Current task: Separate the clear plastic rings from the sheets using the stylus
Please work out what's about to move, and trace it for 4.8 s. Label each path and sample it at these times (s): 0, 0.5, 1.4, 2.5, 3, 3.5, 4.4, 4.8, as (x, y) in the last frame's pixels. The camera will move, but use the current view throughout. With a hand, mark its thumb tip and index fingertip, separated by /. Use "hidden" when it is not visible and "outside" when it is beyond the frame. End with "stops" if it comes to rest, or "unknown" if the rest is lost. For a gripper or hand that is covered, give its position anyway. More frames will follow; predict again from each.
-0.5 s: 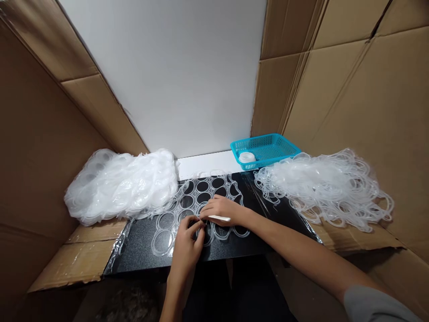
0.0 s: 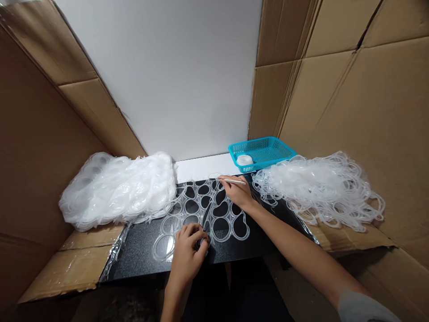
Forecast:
white stylus: (233, 182) (218, 195) (217, 196) (217, 197) (219, 195) (219, 196) (234, 177) (238, 175)
clear plastic sheet of rings: (202, 219) (200, 222) (202, 223) (202, 223) (203, 223) (203, 223) (205, 224) (206, 228)
left hand: (205, 237)/(209, 243) (202, 230)/(207, 225) (208, 231)/(209, 220) (208, 231)/(209, 220) (205, 230)/(209, 221) (206, 230)/(208, 220) (210, 241)/(212, 236) (201, 265)/(203, 263)
right hand: (221, 180)/(216, 179) (206, 207)/(202, 210) (206, 213)/(204, 217) (206, 214)/(203, 218) (207, 213)/(204, 218) (207, 213)/(204, 217) (223, 178)/(217, 178) (226, 175)/(221, 175)

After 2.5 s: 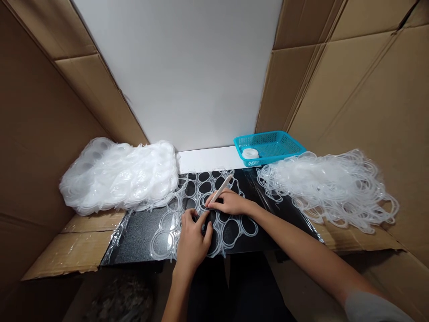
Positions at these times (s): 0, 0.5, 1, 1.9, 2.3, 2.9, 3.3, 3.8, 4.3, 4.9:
white stylus: (221, 190) (223, 188) (222, 189) (239, 170) (243, 168) (229, 176) (225, 174) (208, 189) (210, 184) (210, 185)
left hand: (209, 222)/(210, 211) (207, 221)/(210, 213) (207, 222)/(210, 211) (211, 232)/(213, 228) (201, 255)/(203, 253) (198, 215)/(195, 202) (205, 220)/(204, 206) (205, 222)/(205, 210) (205, 222)/(203, 204) (204, 220)/(202, 207)
right hand: (209, 205)/(205, 209) (209, 205)/(206, 209) (209, 205)/(206, 209) (227, 170)/(221, 170) (231, 168)/(225, 168) (215, 185)/(212, 188) (208, 181)/(204, 182) (198, 199)/(196, 202) stops

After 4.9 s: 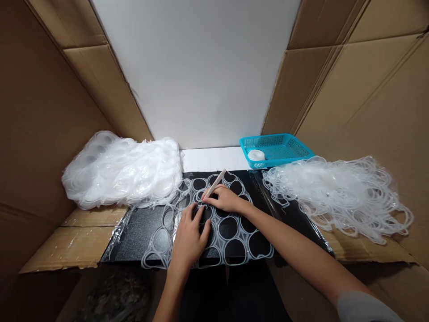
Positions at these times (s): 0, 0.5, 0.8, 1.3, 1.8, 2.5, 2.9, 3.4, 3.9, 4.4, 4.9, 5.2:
white stylus: (214, 184) (214, 185) (214, 198) (210, 168) (215, 171) (212, 175) (213, 176) (211, 189) (216, 177) (216, 178) (213, 184) (206, 170)
left hand: (207, 220)/(205, 207) (207, 219)/(204, 206) (205, 217)/(202, 204) (205, 223)/(205, 210) (203, 202)/(206, 192) (208, 212)/(208, 200) (208, 212)/(208, 200) (210, 212)/(208, 199) (209, 212)/(206, 201) (212, 208)/(205, 195) (214, 210)/(207, 200) (213, 212)/(208, 204)
right hand: (202, 200)/(200, 202) (202, 200)/(200, 202) (202, 203)/(199, 205) (205, 169)/(204, 172) (200, 179)/(197, 182) (201, 190)/(200, 193) (201, 192)/(200, 193) (200, 193)/(197, 195) (203, 187)/(199, 189) (202, 192)/(200, 193) (200, 189)/(197, 190) (197, 172)/(195, 175)

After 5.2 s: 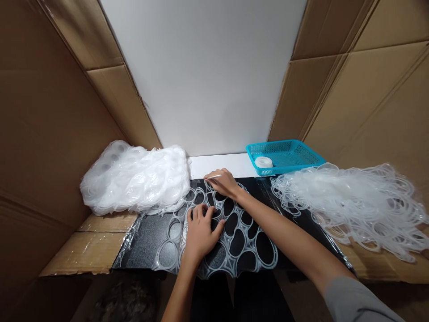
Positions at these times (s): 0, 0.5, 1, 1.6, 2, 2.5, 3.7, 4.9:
white stylus: (214, 177) (234, 168) (252, 167) (260, 173) (252, 187) hidden (270, 155) (249, 189)
clear plastic sheet of rings: (214, 230) (218, 231) (211, 220) (210, 213) (212, 213) (217, 210) (216, 212) (225, 219)
separated clear plastic rings: hidden hidden (231, 178) (232, 172) (232, 173) hidden (261, 154) hidden
left hand: (221, 220)/(216, 211) (219, 214)/(214, 202) (233, 182)/(234, 174) (227, 173)/(225, 181) (230, 175)/(231, 179) (230, 185)/(232, 185) (230, 186)/(232, 185) (278, 194)/(281, 188)
right hand: (206, 179)/(203, 181) (222, 175)/(219, 178) (233, 175)/(233, 177) (244, 166)/(237, 167) (233, 177)/(233, 179) unknown

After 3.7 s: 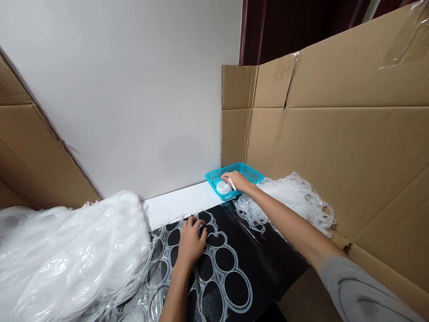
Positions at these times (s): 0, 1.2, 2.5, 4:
white stylus: (231, 183) (224, 226) (207, 219) (211, 220)
clear plastic sheet of rings: (196, 270) (209, 276) (210, 281) (213, 276)
left hand: (204, 228)/(206, 226) (250, 220)/(250, 213) (191, 241)/(194, 237) (189, 236)/(193, 233)
right hand: (223, 180)/(223, 183) (210, 214)/(204, 216) (194, 231)/(189, 235) (199, 227)/(193, 229)

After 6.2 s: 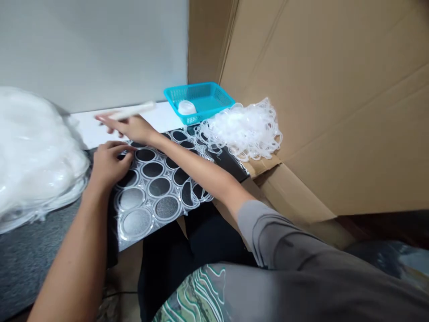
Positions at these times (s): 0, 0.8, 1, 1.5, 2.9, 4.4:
white stylus: (127, 112) (155, 141) (156, 140) (153, 136) (157, 142) (140, 121)
clear plastic sheet of rings: (158, 181) (166, 192) stops
left hand: (131, 147)/(132, 151) (127, 162)/(126, 156) (130, 164)/(125, 155) (129, 166)/(128, 158) (129, 168)/(139, 161) (127, 168)/(137, 166)
right hand: (117, 117)/(108, 122) (137, 153)/(136, 153) (136, 150)/(135, 154) (137, 148)/(136, 153) (139, 152)/(136, 156) (126, 125)/(124, 129)

